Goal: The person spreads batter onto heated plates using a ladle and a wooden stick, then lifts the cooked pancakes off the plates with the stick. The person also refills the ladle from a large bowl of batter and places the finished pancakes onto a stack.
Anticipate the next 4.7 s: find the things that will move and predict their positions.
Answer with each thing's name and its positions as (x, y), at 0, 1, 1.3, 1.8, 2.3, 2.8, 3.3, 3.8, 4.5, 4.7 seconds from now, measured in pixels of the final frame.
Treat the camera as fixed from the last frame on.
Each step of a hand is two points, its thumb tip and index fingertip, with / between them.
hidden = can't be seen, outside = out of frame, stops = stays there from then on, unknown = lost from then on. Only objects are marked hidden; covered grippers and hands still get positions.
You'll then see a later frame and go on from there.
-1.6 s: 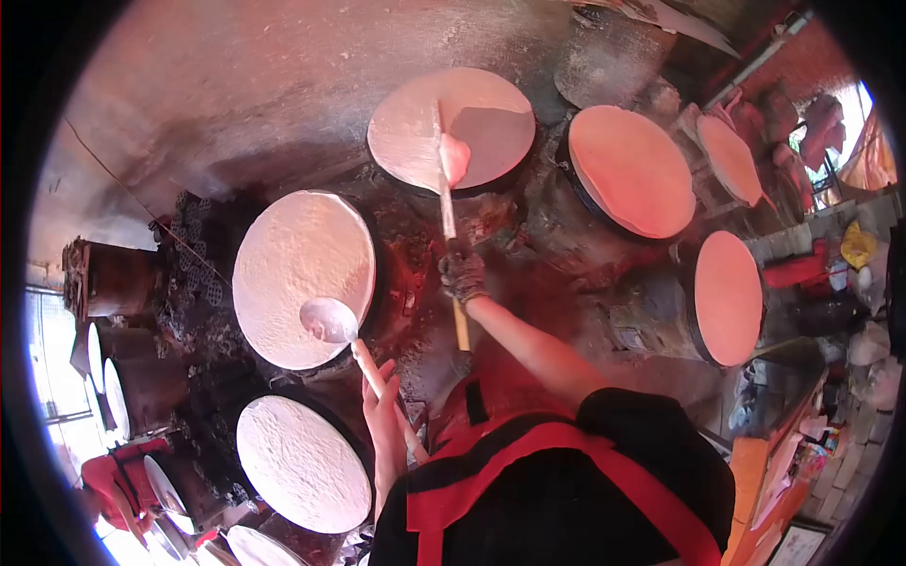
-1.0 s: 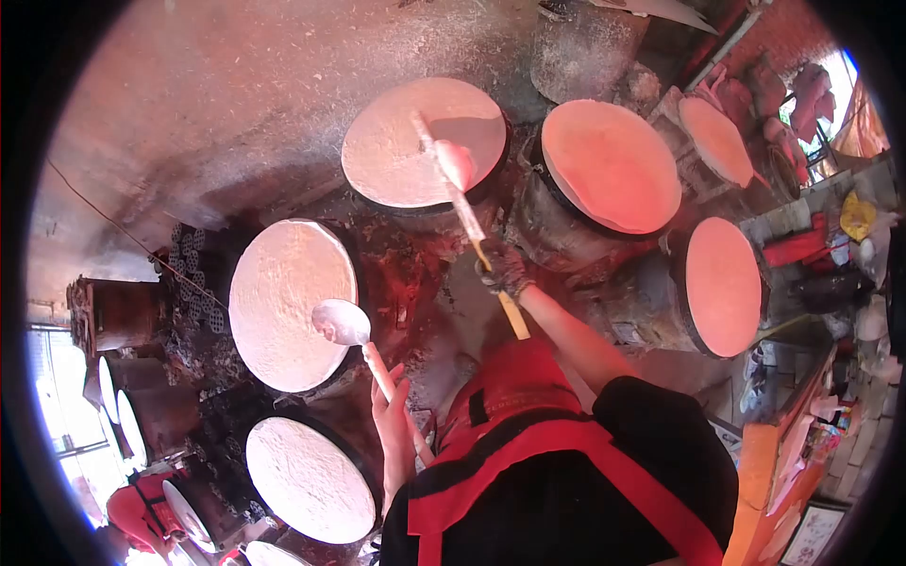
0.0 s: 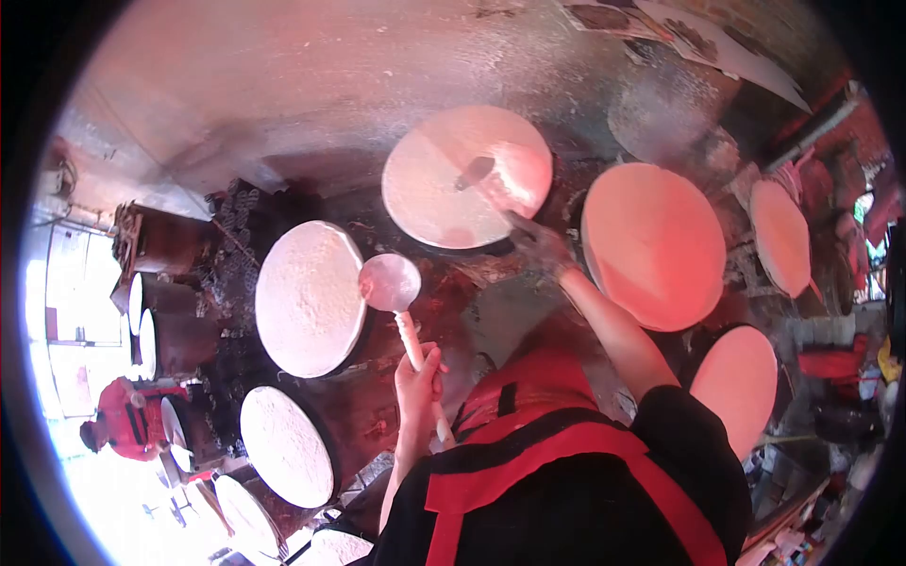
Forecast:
metal ladle with pale handle: (402, 318) (400, 307) (428, 236) (392, 249) (400, 347) (461, 361) (606, 346) (701, 307) (725, 257) (722, 226)
long flat wooden stick: (507, 215) (502, 218) (520, 241) (520, 240) (469, 298) (577, 237) (740, 273) (808, 296) (780, 315) (740, 323)
thin round pancake: (654, 246) (654, 246) (654, 246) (654, 246) (654, 246) (654, 246) (784, 206) (783, 240) stops
left hand: (436, 352)/(435, 347) (416, 321)/(418, 328) (435, 250)/(436, 260) (394, 271)/(396, 278) (402, 358)/(398, 360) (456, 378)/(463, 378) (590, 371)/(606, 367) (689, 330)/(699, 326) (714, 281)/(711, 274) (698, 244)/(704, 236)
right hand: (516, 232)/(514, 215) (537, 247)/(523, 262) (531, 266)/(543, 287) (516, 268)/(509, 257) (485, 334)/(488, 315) (607, 270)/(615, 263) (856, 196)/(852, 197) (795, 288)/(791, 296) (775, 334)/(762, 332) (710, 373)/(725, 362)

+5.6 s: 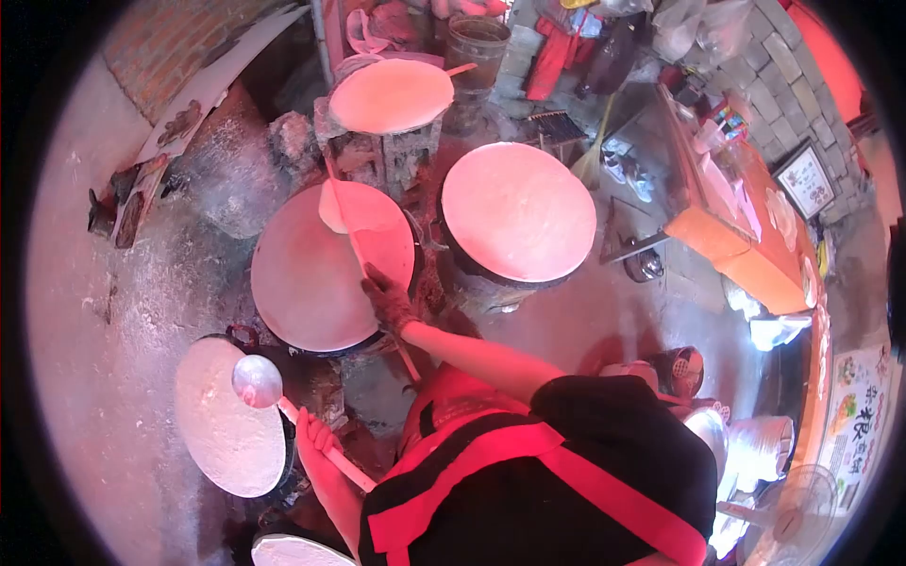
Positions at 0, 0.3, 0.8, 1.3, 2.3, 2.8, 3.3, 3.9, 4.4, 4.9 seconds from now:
metal ladle with pale handle: (285, 405) (297, 434) (353, 445) (382, 446) (401, 452) (431, 452) (359, 446) (362, 542) (365, 530) (386, 492)
long flat wooden stick: (364, 269) (383, 260) (364, 265) (375, 235) (346, 221) (351, 246) (395, 294) (282, 351) (384, 330) (426, 303)
left hand: (298, 411)/(307, 421) (316, 428)/(322, 433) (367, 432)/(366, 424) (393, 424)/(395, 417) (405, 433)/(401, 425) (437, 437)/(431, 429) (377, 440)/(376, 430) (385, 538)/(381, 527) (385, 529)/(385, 515) (407, 489)/(405, 475)
right hand: (363, 283)/(367, 269) (388, 269)/(385, 256) (379, 268)/(369, 268) (398, 229)/(387, 229) (374, 214)/(362, 218) (383, 228)/(369, 236) (443, 290)/(426, 285) (285, 359)/(281, 353) (388, 337)/(385, 347) (438, 315)/(432, 322)

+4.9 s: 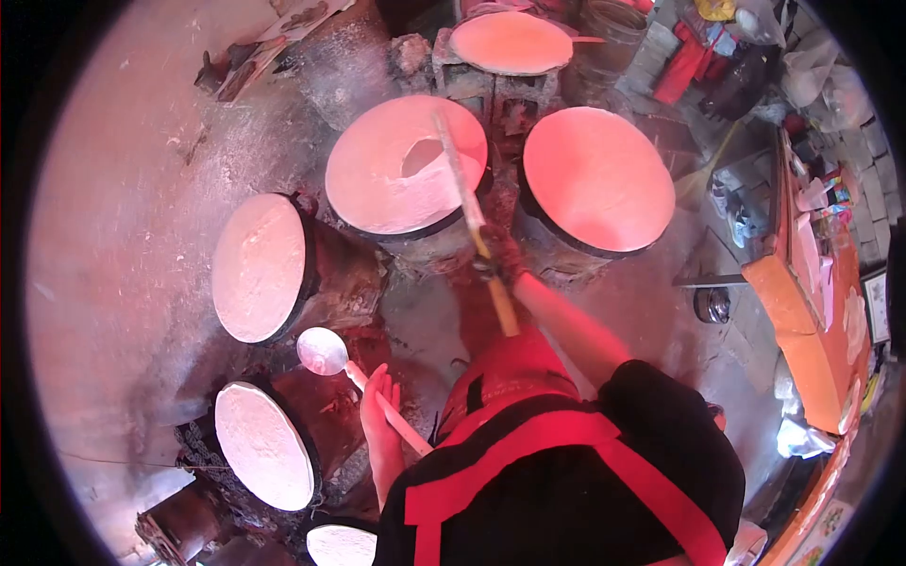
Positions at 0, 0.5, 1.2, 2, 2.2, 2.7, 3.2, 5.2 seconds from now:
metal ladle with pale handle: (354, 372) (397, 331) (389, 296) (379, 223) (401, 217) (365, 293) (433, 304) (426, 189)
long flat wooden stick: (474, 219) (497, 168) (485, 189) (493, 213) (451, 242) (445, 262) (407, 297) (437, 215)
thin round pancake: (597, 178) (597, 178) (597, 178) (597, 178) (597, 178) (597, 178) (597, 178) (514, 27)
left hand: (373, 378)/(380, 367) (422, 334)/(422, 330) (405, 311)/(407, 313) (389, 234)/(387, 241) (410, 220)/(409, 223) (365, 311)/(369, 315) (434, 305)/(441, 306) (424, 207)/(439, 201)
right hand: (481, 234)/(474, 239) (508, 177)/(497, 184) (480, 197)/(477, 188) (505, 257)/(502, 241) (471, 273)/(466, 264) (474, 290)/(473, 273) (456, 313)/(448, 284) (547, 60)/(542, 51)

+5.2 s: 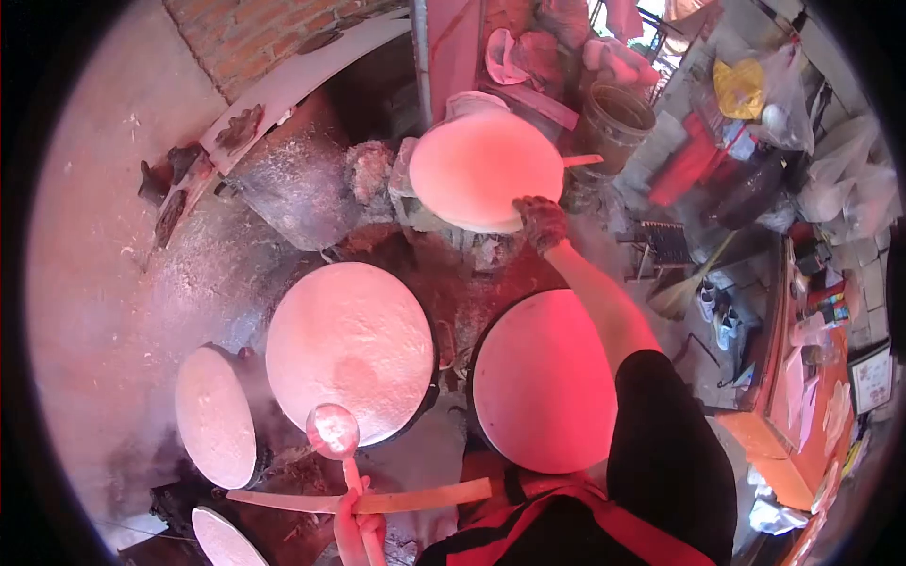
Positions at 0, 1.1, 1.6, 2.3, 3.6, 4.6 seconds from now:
metal ladle with pale handle: (350, 467) outside outside outside outside (621, 345)
long flat wooden stick: (361, 502) outside outside outside (672, 525) (645, 388)
left hand: (348, 492)/(363, 483) outside outside outside outside (618, 396)/(609, 389)
right hand: (524, 219)/(519, 204) outside outside outside (709, 493)/(711, 497) (644, 432)/(648, 410)

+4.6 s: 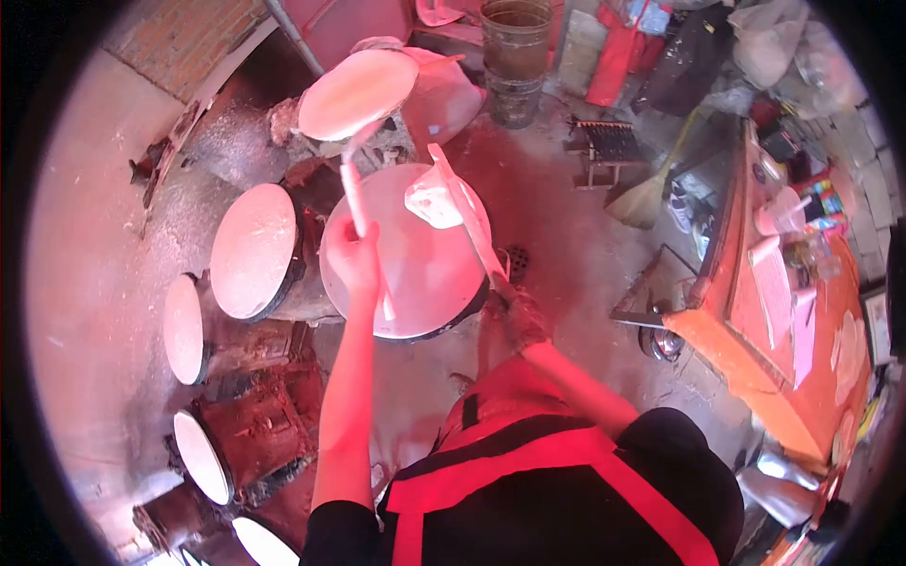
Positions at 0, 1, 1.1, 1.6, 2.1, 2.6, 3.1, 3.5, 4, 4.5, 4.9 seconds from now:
metal ladle with pale handle: (350, 173) (320, 421) (331, 423) (342, 427) (393, 431) (410, 441) (432, 454) (409, 439) (367, 480) (375, 536) (374, 513)
long flat wooden stick: (481, 248) (458, 277) (440, 268) (463, 238) (457, 240) (457, 228) (416, 221) (498, 236) (466, 305) (365, 346) (426, 353)
left hand: (370, 226)/(356, 217) (343, 428)/(345, 431) (352, 431)/(354, 434) (370, 429)/(375, 432) (413, 423)/(415, 414) (434, 434)/(428, 425) (466, 453)/(454, 442) (435, 449)/(434, 435) (394, 493)/(393, 481) (402, 543)/(403, 530) (404, 525)/(401, 511)
right hand: (489, 301)/(497, 276) (456, 304)/(467, 286) (445, 297)/(453, 280) (474, 264)/(475, 249) (470, 251)/(459, 244) (472, 232)/(458, 230) (460, 219)/(446, 226) (513, 247)/(503, 242) (492, 364)/(488, 354) (367, 361)/(364, 353) (428, 362)/(423, 362)

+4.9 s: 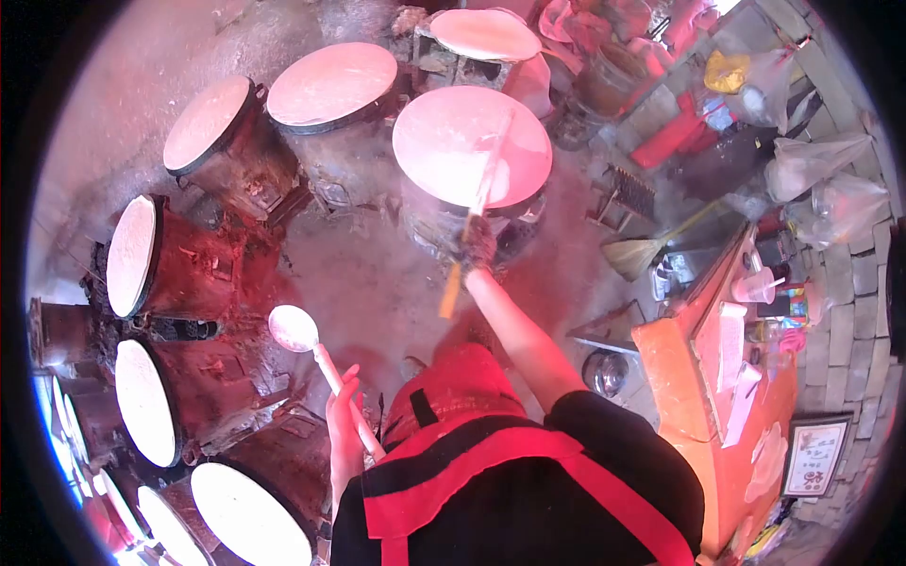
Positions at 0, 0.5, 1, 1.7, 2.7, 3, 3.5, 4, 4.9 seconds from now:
metal ladle with pale handle: (321, 355) (363, 332) (429, 286) (452, 250) (457, 212) (472, 181) (459, 183) (261, 337) (286, 537)
long flat wooden stick: (478, 208) (519, 213) (543, 200) (555, 174) (526, 195) (516, 212) (501, 210) (355, 239) (222, 524)
left hand: (352, 384)/(352, 369) (396, 359)/(392, 346) (462, 316)/(453, 306) (485, 283)/(483, 282) (466, 235)/(462, 244) (481, 197)/(475, 200) (460, 197)/(464, 199) (276, 338)/(278, 343) (283, 526)/(282, 523)
right hand: (477, 215)/(467, 218) (525, 227)/(514, 234) (553, 215)/(541, 218) (561, 186)/(558, 174) (548, 227)/(543, 215) (525, 243)/(520, 234) (525, 236)/(517, 228) (428, 253)/(429, 251) (210, 491)/(211, 494)

